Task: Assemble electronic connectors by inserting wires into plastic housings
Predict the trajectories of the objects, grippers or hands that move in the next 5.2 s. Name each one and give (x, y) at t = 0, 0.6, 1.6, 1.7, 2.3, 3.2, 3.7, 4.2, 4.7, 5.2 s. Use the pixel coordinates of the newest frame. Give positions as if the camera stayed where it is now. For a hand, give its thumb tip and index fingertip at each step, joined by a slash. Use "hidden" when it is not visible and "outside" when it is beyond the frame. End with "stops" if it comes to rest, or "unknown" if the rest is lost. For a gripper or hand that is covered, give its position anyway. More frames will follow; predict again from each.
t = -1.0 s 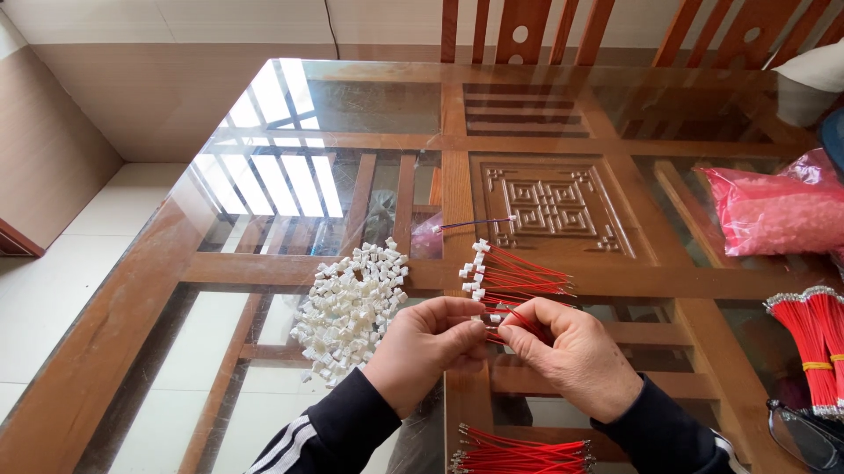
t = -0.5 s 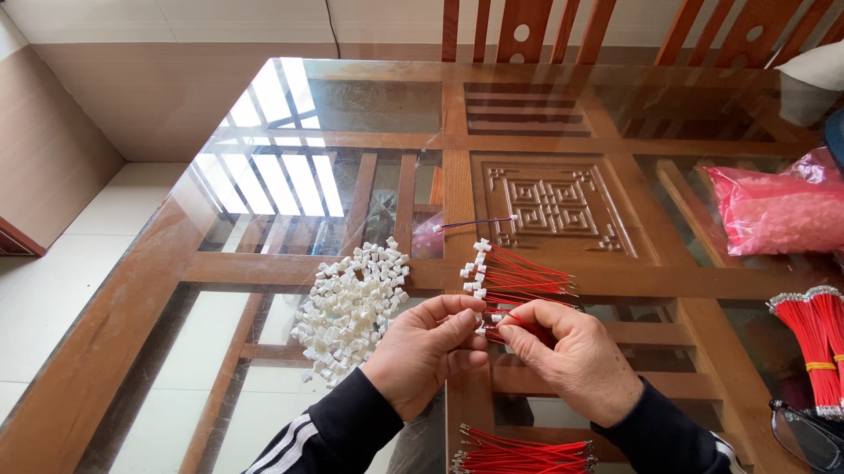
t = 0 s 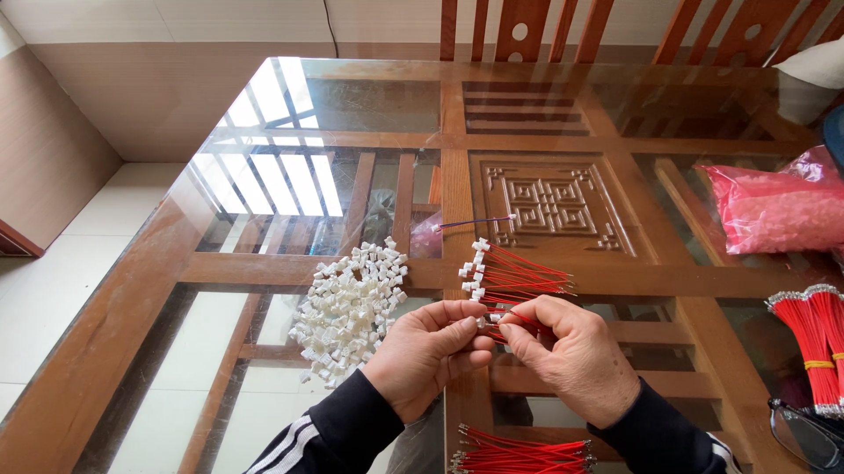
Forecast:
small bunch of red wires: (518, 319) (519, 318) (513, 330) (513, 330) (536, 296) (531, 324) (523, 331) (514, 331) (514, 331) (505, 320)
white plastic connector housing: hidden hidden hidden hidden hidden (461, 360) (470, 344) (478, 329) (482, 330) hidden
left hand: (477, 323)/(483, 312) (478, 324)/(482, 315) (488, 324)/(490, 320) (489, 323)/(490, 321) (394, 336)/(391, 319) (449, 345)/(449, 331) (468, 339)/(473, 336) (474, 326)/(488, 324) (478, 327)/(494, 325) (458, 314)/(462, 304)
right hand: (505, 328)/(503, 329) (504, 331)/(503, 334) (501, 331)/(501, 334) (501, 331)/(500, 332) (530, 306)/(518, 286) (504, 327)/(498, 322) (503, 334)/(499, 337) (500, 333)/(499, 340) (502, 336)/(499, 344) (492, 330)/(489, 327)

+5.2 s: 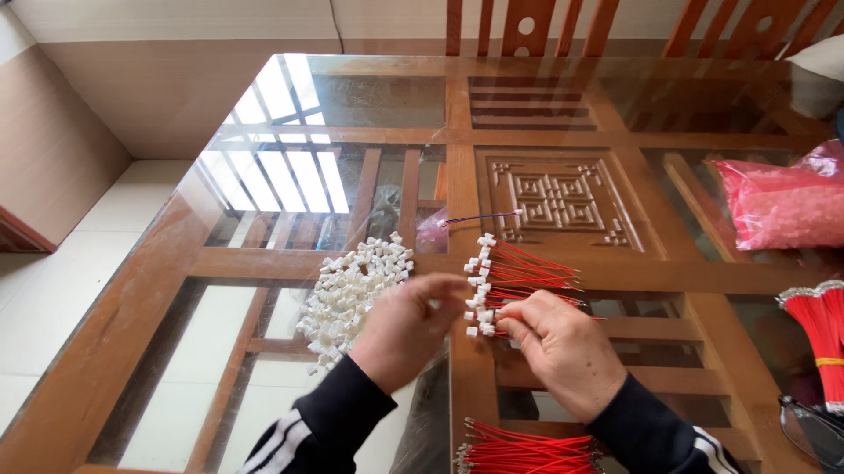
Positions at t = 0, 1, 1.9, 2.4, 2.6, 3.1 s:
left hand: (467, 307)/(471, 297) (410, 367)/(398, 356) (482, 320)/(485, 311) (485, 324)/(483, 313) (485, 324)/(485, 313) (492, 328)/(493, 320)
right hand: (501, 323)/(497, 320) (524, 315)/(530, 310) (510, 323)/(510, 327) (507, 325)/(511, 334) stops

